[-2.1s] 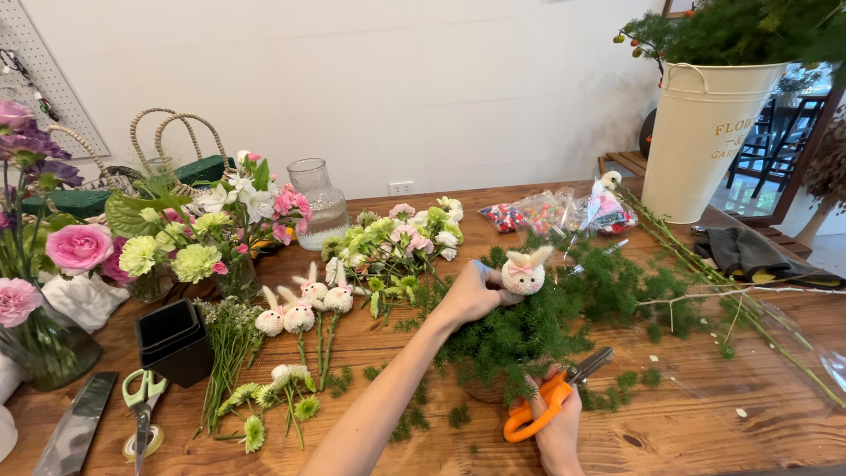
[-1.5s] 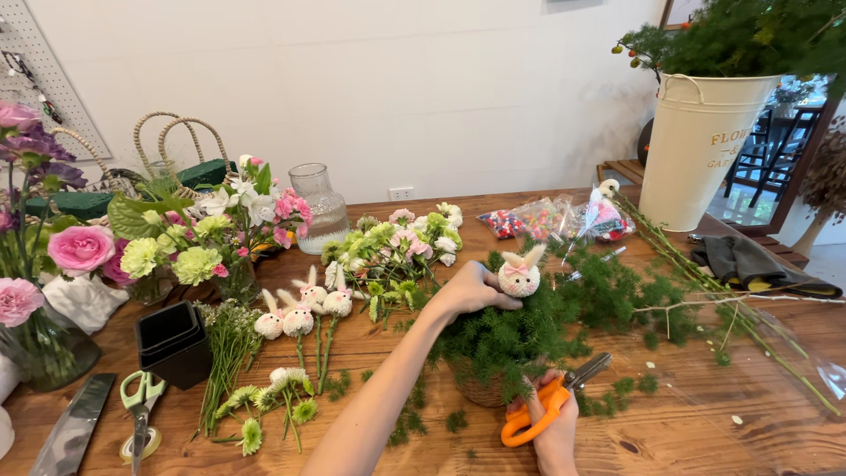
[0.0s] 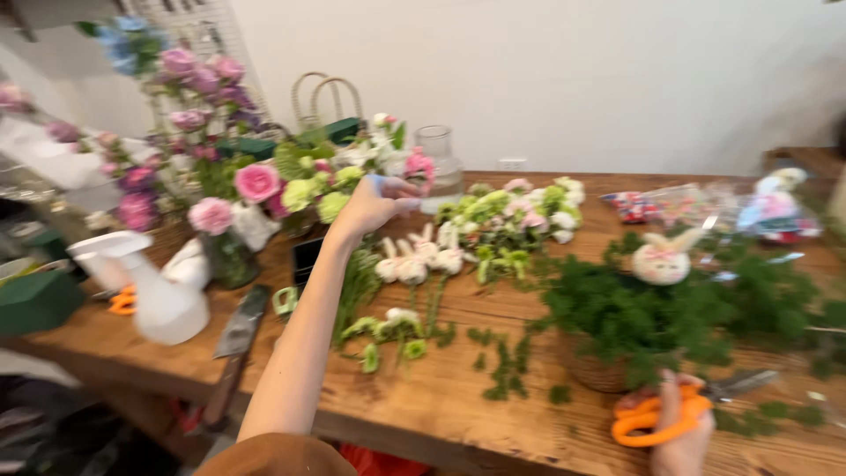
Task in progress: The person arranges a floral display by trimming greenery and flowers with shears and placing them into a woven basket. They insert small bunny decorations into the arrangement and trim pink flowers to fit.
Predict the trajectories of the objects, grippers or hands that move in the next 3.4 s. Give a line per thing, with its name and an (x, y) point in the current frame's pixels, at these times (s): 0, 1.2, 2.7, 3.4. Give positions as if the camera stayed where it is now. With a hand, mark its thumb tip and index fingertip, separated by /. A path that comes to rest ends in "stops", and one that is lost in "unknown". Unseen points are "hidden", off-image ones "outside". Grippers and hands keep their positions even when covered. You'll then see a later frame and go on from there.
orange-handled shears: (681, 407) (690, 412) (684, 419) (589, 444)
white bunny pick with pink bow: (387, 270) (387, 270) (612, 260) (483, 245)
left hand: (423, 206)/(428, 201) (366, 282)/(375, 287) (627, 301)/(613, 294) (523, 269)/(514, 257)
right hand: (667, 378)/(676, 384) (681, 379)/(678, 389) (674, 382)/(677, 394) (576, 432)/(582, 427)

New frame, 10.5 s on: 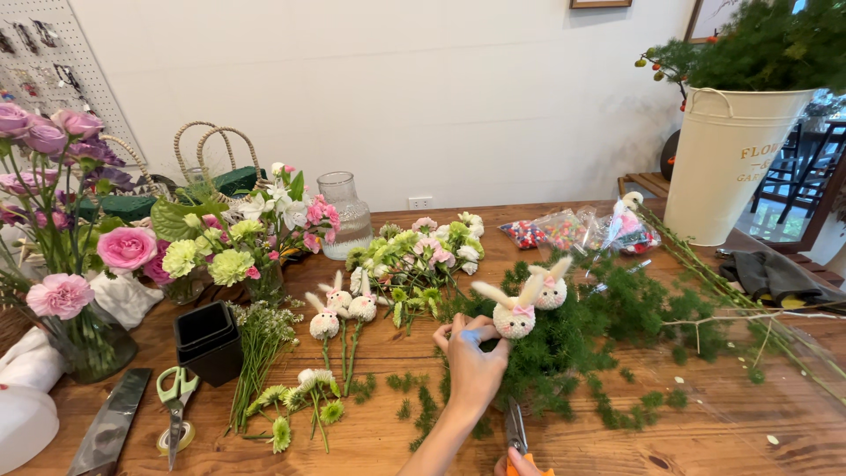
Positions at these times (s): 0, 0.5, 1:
left hand: (512, 339)/(517, 343) (510, 344)/(510, 337) (315, 301)/(319, 296)

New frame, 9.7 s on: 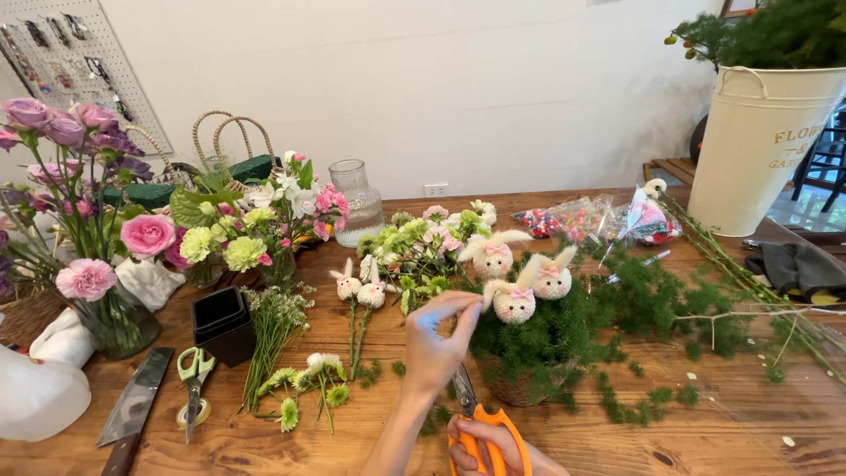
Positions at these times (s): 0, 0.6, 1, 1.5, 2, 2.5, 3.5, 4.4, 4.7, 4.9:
orange-handled shears: (481, 423) (482, 426) (482, 427) (620, 439) (631, 412) stops
left hand: (481, 312)/(489, 304) (495, 303)/(502, 293) (470, 293)/(479, 287) (422, 282)/(431, 282) (456, 270)/(456, 248) (499, 222)/(501, 216) (477, 232)/(471, 216) (423, 199)/(425, 196) (417, 309)/(419, 297) (438, 306)/(438, 291)
right hand: (458, 425)/(455, 439) (458, 426)/(458, 443) (460, 430)/(459, 445) (628, 465)/(587, 456) (611, 406)/(606, 414) (608, 405)/(603, 411) (607, 403)/(605, 413) stops

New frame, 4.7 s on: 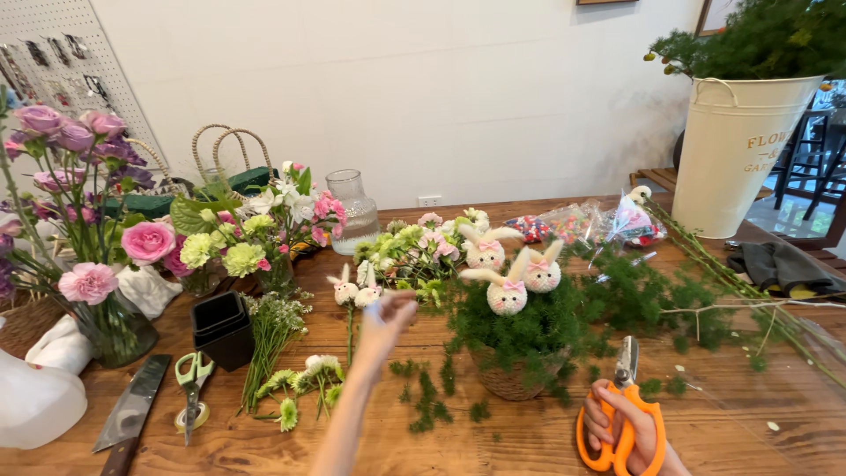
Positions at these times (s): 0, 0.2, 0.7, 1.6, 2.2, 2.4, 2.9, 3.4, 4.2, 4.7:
orange-handled shears: (623, 403) (625, 406) (624, 406) (622, 407) (623, 406) (624, 406) (617, 409) (620, 411) (622, 414) (632, 420)
left hand: (416, 308)/(418, 296) (437, 304)/(436, 290) (474, 292)/(480, 288) (469, 306)/(468, 305) (472, 297)/(477, 286) (456, 286)/(463, 276) (513, 397)/(471, 350) (508, 387)/(457, 334) (445, 388)/(436, 355) (429, 391)/(437, 380)
right hand: (597, 388)/(599, 401) (599, 390)/(602, 403) (604, 392)/(605, 405) (600, 392)/(601, 404) (604, 396)/(602, 407) (603, 396)/(599, 404) (594, 395)/(597, 404) (596, 394)/(588, 383) (600, 399)/(592, 383) (612, 403)/(602, 397)

